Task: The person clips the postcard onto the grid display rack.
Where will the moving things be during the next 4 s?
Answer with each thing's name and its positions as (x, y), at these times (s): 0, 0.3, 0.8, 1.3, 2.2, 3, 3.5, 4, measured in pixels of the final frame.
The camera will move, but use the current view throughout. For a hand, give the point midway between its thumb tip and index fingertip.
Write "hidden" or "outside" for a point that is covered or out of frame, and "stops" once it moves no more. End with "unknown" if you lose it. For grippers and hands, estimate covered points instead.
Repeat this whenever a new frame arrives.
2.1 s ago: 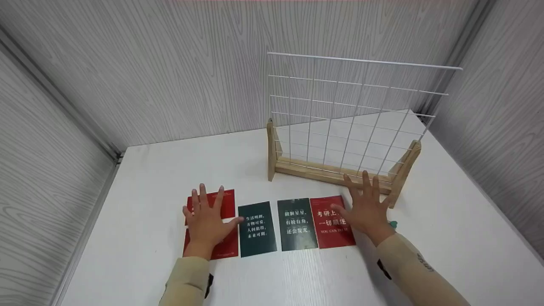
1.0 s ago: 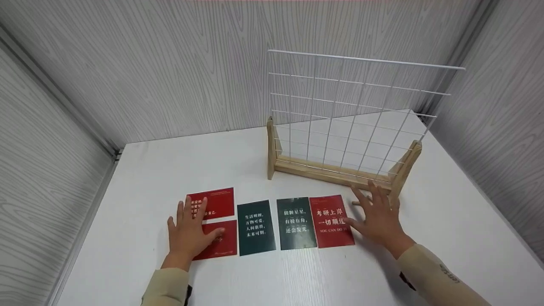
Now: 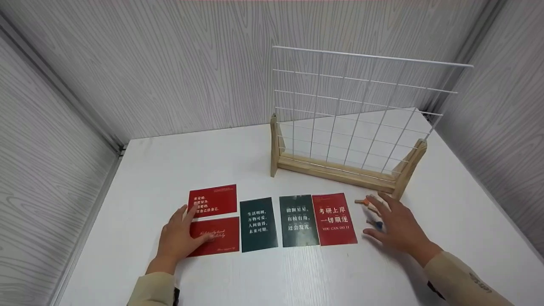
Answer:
left hand: (201, 216) (199, 217) (194, 219) (191, 223) (190, 228) (191, 231) (191, 229) (187, 231)
right hand: (361, 210) (365, 212) (371, 215) (378, 219) (384, 217) (383, 219) (383, 219) (382, 213)

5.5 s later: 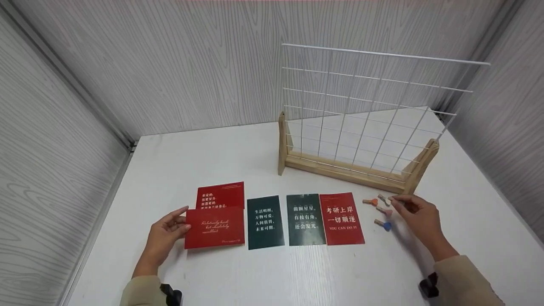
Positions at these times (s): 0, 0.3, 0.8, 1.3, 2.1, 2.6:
red postcard with English cursive script: (215, 228) (219, 220) (232, 212) (250, 204) (278, 194) (296, 187)
wooden clip with green heart: (396, 200) (398, 194) (396, 191) (393, 188) (392, 180) (391, 173)
left hand: (187, 213) (191, 206) (204, 196) (222, 188) (251, 175) (269, 167)
right hand: (388, 196) (390, 192) (389, 186) (387, 184) (388, 175) (388, 166)

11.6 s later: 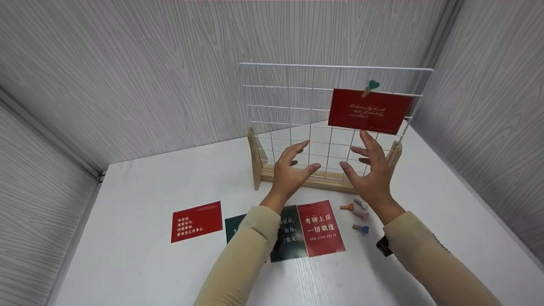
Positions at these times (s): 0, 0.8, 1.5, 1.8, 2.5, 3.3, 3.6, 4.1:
left hand: (310, 149) (275, 175) (238, 187) (221, 191) (192, 204) (176, 212) (173, 217) (173, 220)
right hand: (347, 145) (338, 179) (342, 196) (348, 202) (357, 215) (358, 225) stops

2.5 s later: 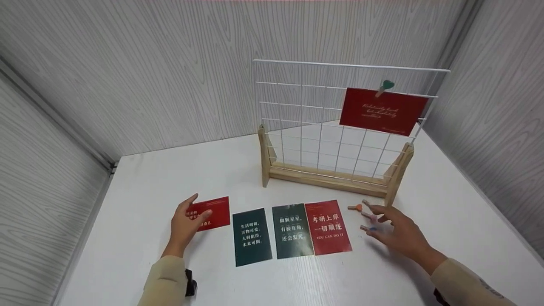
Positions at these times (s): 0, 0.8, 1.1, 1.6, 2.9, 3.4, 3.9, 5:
red landscape postcard with Chinese text: (207, 215) (207, 215) (207, 215) (205, 216) (199, 218) (196, 215) (193, 209) (228, 189)
wooden clip with blue heart: (370, 229) (370, 229) (370, 229) (369, 231) (368, 230) (367, 225) (362, 221) (346, 200)
left hand: (201, 198) (185, 206) (182, 210) (181, 213) (177, 214) (171, 211) (166, 203) (202, 180)
right hand: (364, 216) (365, 226) (366, 227) (365, 227) (365, 227) (363, 224) (357, 219) (341, 198)

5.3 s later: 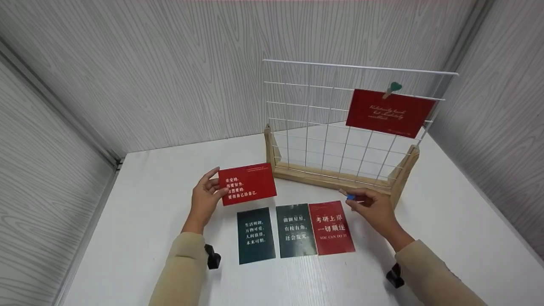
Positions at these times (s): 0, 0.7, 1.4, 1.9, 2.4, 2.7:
red landscape postcard with Chinese text: (247, 184) (266, 173) (280, 161) (287, 149) (293, 138) (296, 131)
wooden clip with blue heart: (348, 195) (345, 177) (338, 157) (335, 146) (332, 135) (335, 126)
left hand: (220, 173) (238, 161) (251, 148) (258, 135) (262, 122) (265, 115)
right hand: (344, 193) (341, 174) (334, 153) (333, 137) (333, 131) (335, 119)

